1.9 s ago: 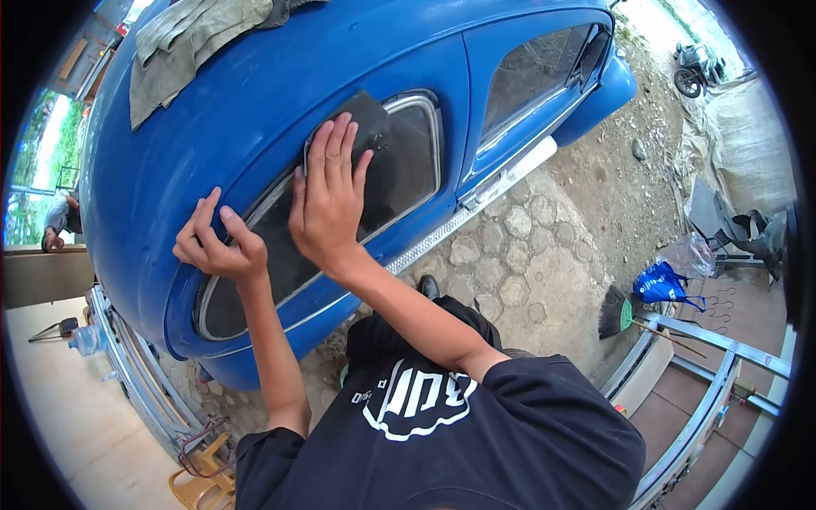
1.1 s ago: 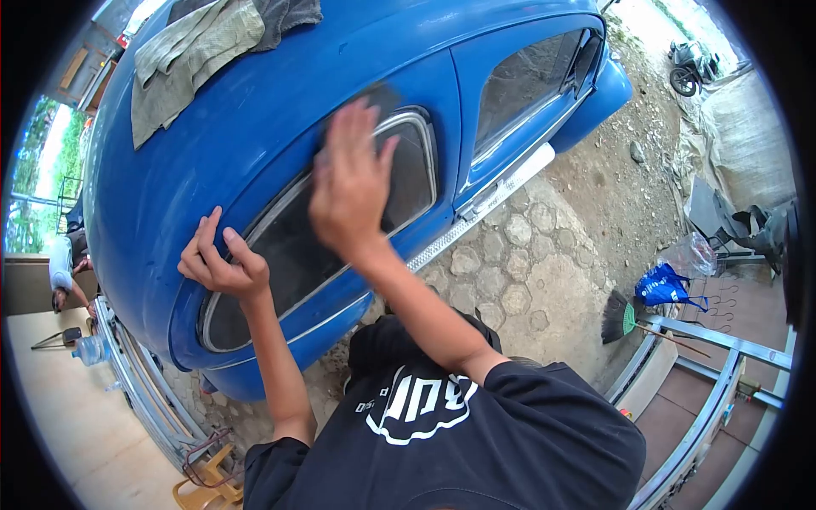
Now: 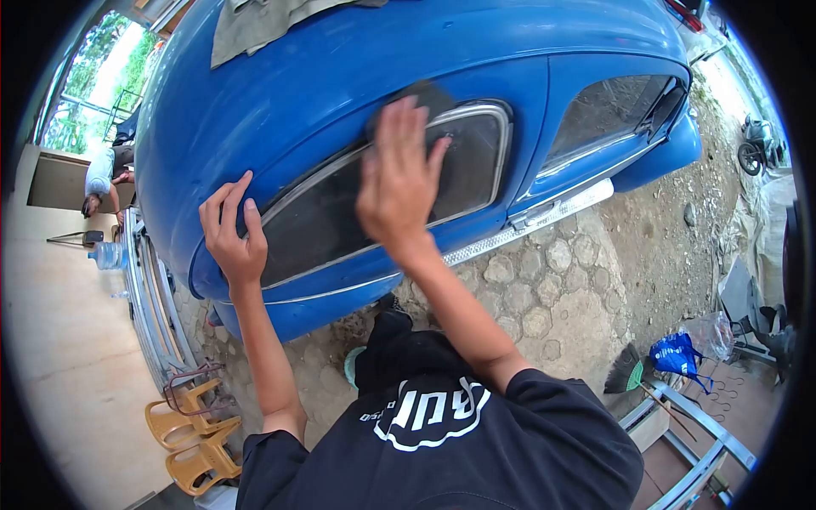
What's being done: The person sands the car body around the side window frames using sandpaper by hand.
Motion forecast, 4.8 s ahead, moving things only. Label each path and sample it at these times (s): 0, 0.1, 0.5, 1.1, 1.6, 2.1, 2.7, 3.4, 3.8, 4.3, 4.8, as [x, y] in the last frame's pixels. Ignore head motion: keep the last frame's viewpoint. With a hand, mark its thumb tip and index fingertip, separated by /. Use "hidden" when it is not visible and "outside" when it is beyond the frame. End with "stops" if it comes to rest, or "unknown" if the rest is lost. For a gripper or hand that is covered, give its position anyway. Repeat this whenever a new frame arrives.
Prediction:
dark gray sandpaper sheet: [418, 102] [475, 87] [363, 124] [248, 203] [336, 141] [381, 114] [433, 93] [373, 122] [348, 129] [393, 107] [301, 162]
left hand: [247, 200]/[249, 176] [239, 206]/[241, 184] [195, 224]/[199, 201] [183, 245]/[204, 221] [179, 247]/[205, 221] [210, 231]/[219, 208] [210, 228]/[218, 206] [338, 306]/[342, 303] [314, 334]/[315, 337] [341, 310]/[341, 313] [327, 344]/[329, 346]
right hand: [376, 147]/[402, 100] [404, 122]/[439, 80] [294, 155]/[355, 119] [213, 222]/[253, 193] [270, 153]/[334, 134] [300, 121]/[386, 109] [356, 91]/[441, 88] [312, 141]/[383, 113] [292, 153]/[357, 119] [321, 131]/[400, 98] unknown

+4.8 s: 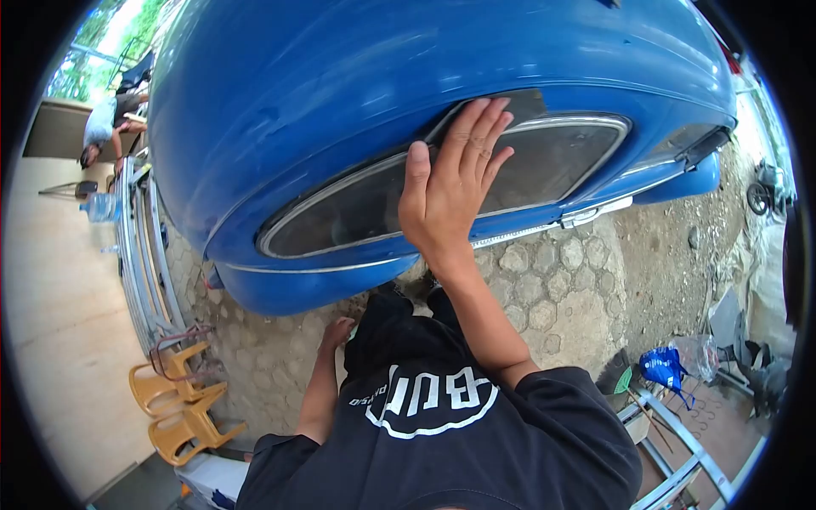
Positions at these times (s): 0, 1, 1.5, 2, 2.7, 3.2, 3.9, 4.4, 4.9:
dark gray sandpaper sheet: [470, 121] [265, 198] [265, 199] [253, 219] [230, 239] [237, 241] [241, 234] [232, 247] [235, 238]
left hand: [351, 320]/[351, 322] [279, 322]/[283, 324] [268, 317]/[273, 318] [268, 332]/[272, 331] [237, 311]/[243, 313] [239, 298]/[245, 301] [240, 299]/[245, 300] [242, 298]/[248, 300] [248, 299]/[252, 302]

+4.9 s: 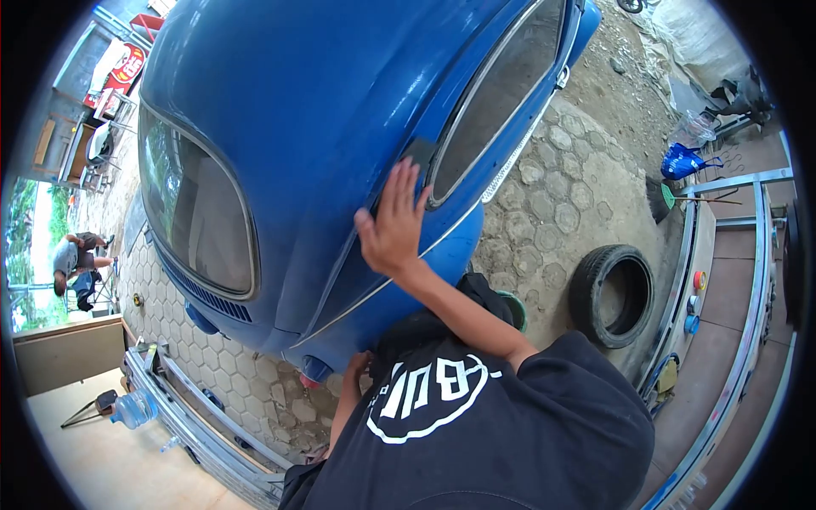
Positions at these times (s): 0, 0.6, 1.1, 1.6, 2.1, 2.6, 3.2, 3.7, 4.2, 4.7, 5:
dark gray sandpaper sheet: [416, 157] [435, 127] [408, 173] [438, 117] [454, 94] [470, 71] [451, 101] [511, 19] [514, 26] [500, 30] [499, 32]
left hand: [372, 351]/[375, 354] [372, 349]/[375, 353] [375, 353]/[376, 356] [376, 352]/[375, 351] [374, 369]/[371, 351] [377, 360]/[379, 351] [385, 344]/[386, 354] [420, 348]/[423, 353] [465, 348]/[464, 347] [450, 332]/[452, 333] [438, 329]/[442, 331]
right hand: [360, 206]/[400, 163] [371, 191]/[411, 149] [365, 210]/[398, 166] [381, 164]/[426, 124] unknown

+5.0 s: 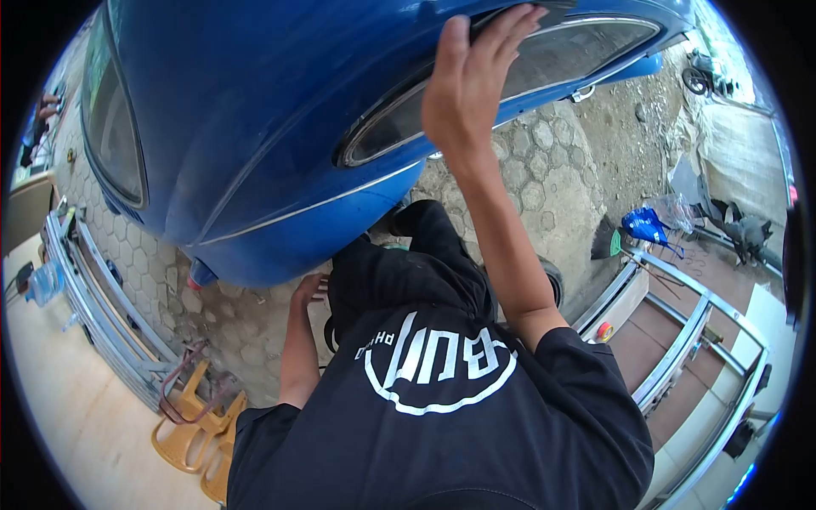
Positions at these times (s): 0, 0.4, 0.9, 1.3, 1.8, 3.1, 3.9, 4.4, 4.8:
dark gray sandpaper sheet: [542, 13] [598, 17] [660, 24] [668, 20] [663, 18] [679, 21] [688, 32] [643, 45] [651, 38]
left hand: [324, 275]/[329, 276] [333, 265]/[335, 269] [399, 212]/[396, 219] [396, 236]/[393, 239] [390, 206]/[389, 209] [401, 212]/[398, 217] [483, 146]/[478, 151] [493, 143]/[489, 150] [482, 145]/[478, 152]
right hand: [462, 20]/[529, 5] [553, 0]/[592, 7] [629, 3]/[648, 10] [636, 4]/[650, 9] outside/[631, 2] [664, 6]/[665, 15] [673, 29]/[681, 27] [629, 52]/[643, 37] [631, 42]/[646, 31]

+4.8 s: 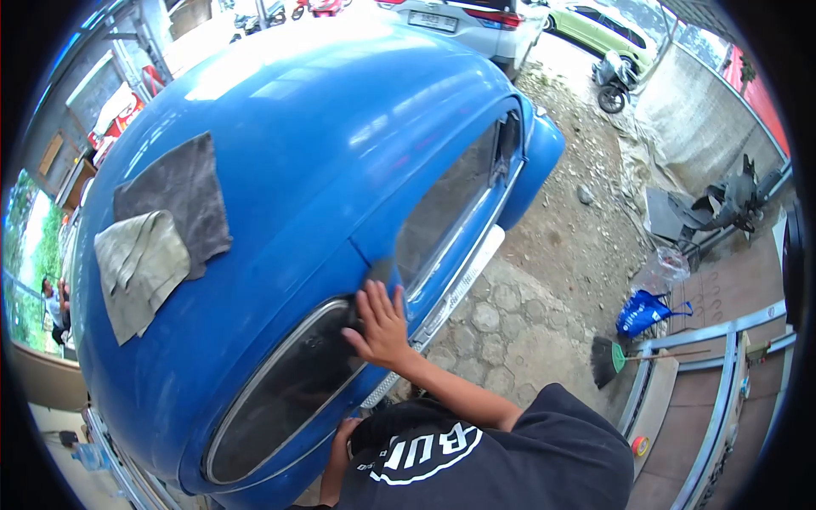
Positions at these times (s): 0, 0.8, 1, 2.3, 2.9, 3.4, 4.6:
dark gray sandpaper sheet: [379, 278] [381, 275] [385, 279] [386, 274] [418, 309] [423, 359] [366, 246]
left hand: [359, 420]/[361, 424] [347, 437]/[350, 440] [347, 439]/[350, 442] [347, 446]/[349, 448] [356, 416]/[363, 412] [407, 356]/[412, 346] [312, 341]/[317, 332]
right hand: [343, 330]/[358, 286] [343, 328]/[362, 284] [341, 332]/[363, 287] [372, 313]/[399, 276] [418, 307]/[428, 284] [434, 356]/[448, 327] [359, 276]/[350, 255]

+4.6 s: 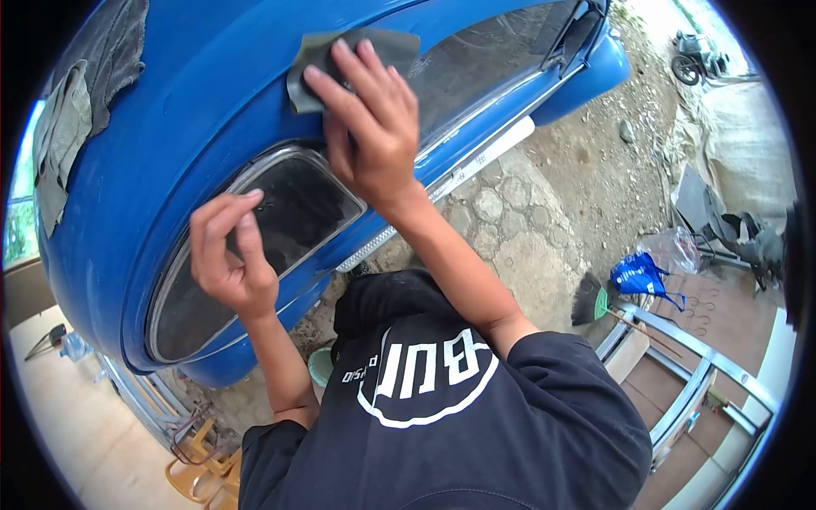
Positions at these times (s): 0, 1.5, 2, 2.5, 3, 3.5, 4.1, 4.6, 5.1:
dark gray sandpaper sheet: [354, 66] [369, 110] [357, 84] [370, 159] [390, 183] [377, 176] [398, 178] [451, 180] [475, 137]
left hand: [244, 208]/[251, 194] [212, 207]/[231, 190] [210, 208]/[229, 190] [210, 209]/[227, 188] [215, 208]/[232, 192] [219, 210]/[238, 192] [223, 213]/[245, 199] [224, 209]/[240, 194] [382, 134]/[390, 114]
right hand: [335, 113]/[324, 75] [346, 154]/[332, 110] [324, 149]/[312, 103] [351, 190]/[345, 152] [374, 193]/[400, 165] [367, 186]/[396, 165] [394, 182]/[408, 175] [448, 180]/[446, 180] [460, 144]/[466, 127]

